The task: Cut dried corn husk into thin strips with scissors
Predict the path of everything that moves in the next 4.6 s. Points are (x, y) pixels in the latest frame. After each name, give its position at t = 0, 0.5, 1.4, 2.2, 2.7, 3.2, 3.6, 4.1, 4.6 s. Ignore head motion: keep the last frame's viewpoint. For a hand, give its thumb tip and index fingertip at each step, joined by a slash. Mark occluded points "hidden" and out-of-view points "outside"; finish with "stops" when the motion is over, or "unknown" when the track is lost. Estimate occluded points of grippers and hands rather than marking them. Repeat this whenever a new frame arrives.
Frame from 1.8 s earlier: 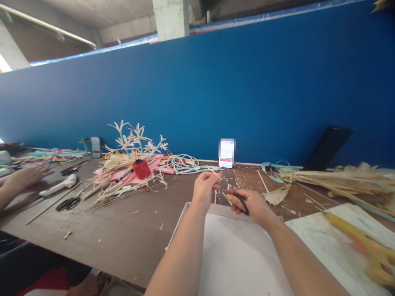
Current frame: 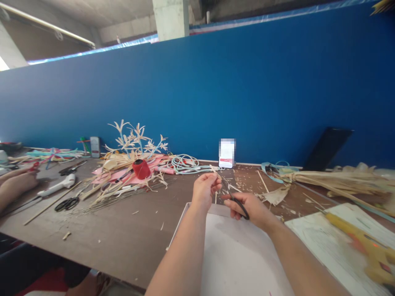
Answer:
black-handled scissors: (235, 200) (234, 200) (243, 189) (252, 183) (253, 183) (250, 183) (247, 187) (237, 197) (238, 197)
small corn husk strip: (215, 171) (216, 172) (217, 172) (238, 191) hidden hidden hidden hidden hidden
left hand: (218, 173)/(217, 176) (217, 173)/(217, 176) (219, 174)/(219, 176) (239, 197)/(237, 195) (216, 198)/(217, 199) (213, 196)/(214, 197) (224, 184)/(221, 179) (224, 177)/(225, 177) (225, 178)/(226, 177)
right hand: (226, 201)/(222, 199) (225, 201)/(222, 199) (235, 187)/(233, 185) (243, 181)/(241, 181) (244, 181)/(241, 181) (243, 182)/(240, 181) (238, 185)/(236, 184) (230, 197)/(226, 194) (229, 195)/(225, 193)

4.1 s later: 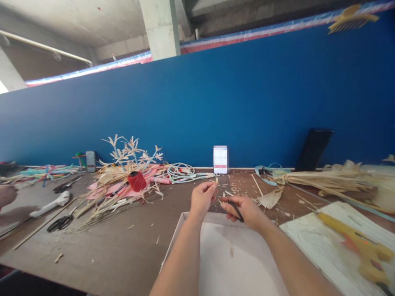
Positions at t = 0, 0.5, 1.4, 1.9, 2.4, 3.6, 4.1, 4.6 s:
black-handled scissors: (231, 204) (231, 203) (234, 196) (236, 192) (240, 190) (236, 191) (236, 192) (233, 198)
right hand: (223, 204)/(220, 201) (222, 202)/(220, 200) (226, 196)/(223, 194) (227, 197)/(226, 186) (229, 194)/(229, 186) (226, 199)/(226, 186) (227, 200)/(226, 187) (224, 203)/(221, 192)

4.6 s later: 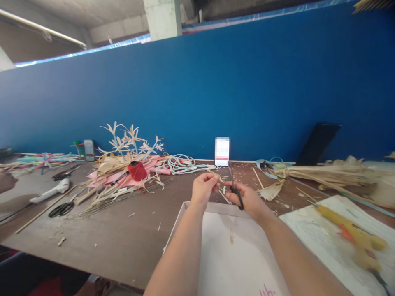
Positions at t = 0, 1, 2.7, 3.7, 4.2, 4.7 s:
black-handled scissors: (235, 189) (230, 197) (248, 180) stops
right hand: (226, 193)/(223, 183) (221, 197)/(218, 193) (240, 179)/(238, 178) stops

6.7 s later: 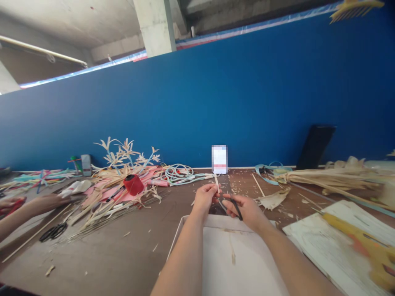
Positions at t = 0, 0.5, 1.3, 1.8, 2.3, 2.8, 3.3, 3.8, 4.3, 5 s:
black-handled scissors: (232, 201) (230, 198) (234, 186) (236, 184) (228, 193) stops
pale corn husk strip: (217, 182) (219, 179) (220, 178) (225, 180) (218, 180) stops
right hand: (225, 202)/(223, 197) (224, 196)/(223, 192) (225, 189)/(226, 181) (227, 189)/(227, 181) (221, 192)/(218, 190) (221, 195)/(217, 194) stops

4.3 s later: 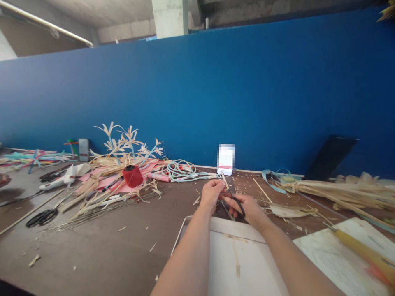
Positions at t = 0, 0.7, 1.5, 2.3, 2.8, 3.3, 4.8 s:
right hand: (226, 197)/(223, 201) (226, 199)/(223, 199) (228, 197)/(228, 204) (228, 196)/(229, 205) (228, 196)/(230, 205) (228, 197)/(227, 203) (228, 198)/(226, 199)

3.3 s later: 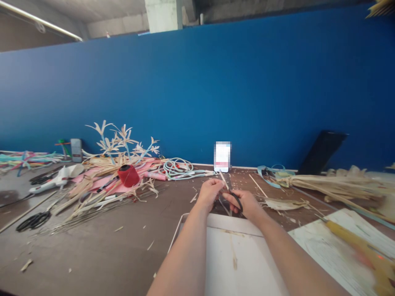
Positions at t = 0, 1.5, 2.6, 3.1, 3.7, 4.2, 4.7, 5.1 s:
black-handled scissors: (233, 194) (232, 194) (230, 197) (230, 197) (240, 185) (233, 195) stops
right hand: (224, 193)/(224, 200) (224, 194)/(223, 195) (221, 196)/(224, 202) (222, 198)/(221, 200) (232, 186)/(230, 183) (224, 195)/(224, 200) (225, 193)/(226, 198) (226, 194)/(228, 201)

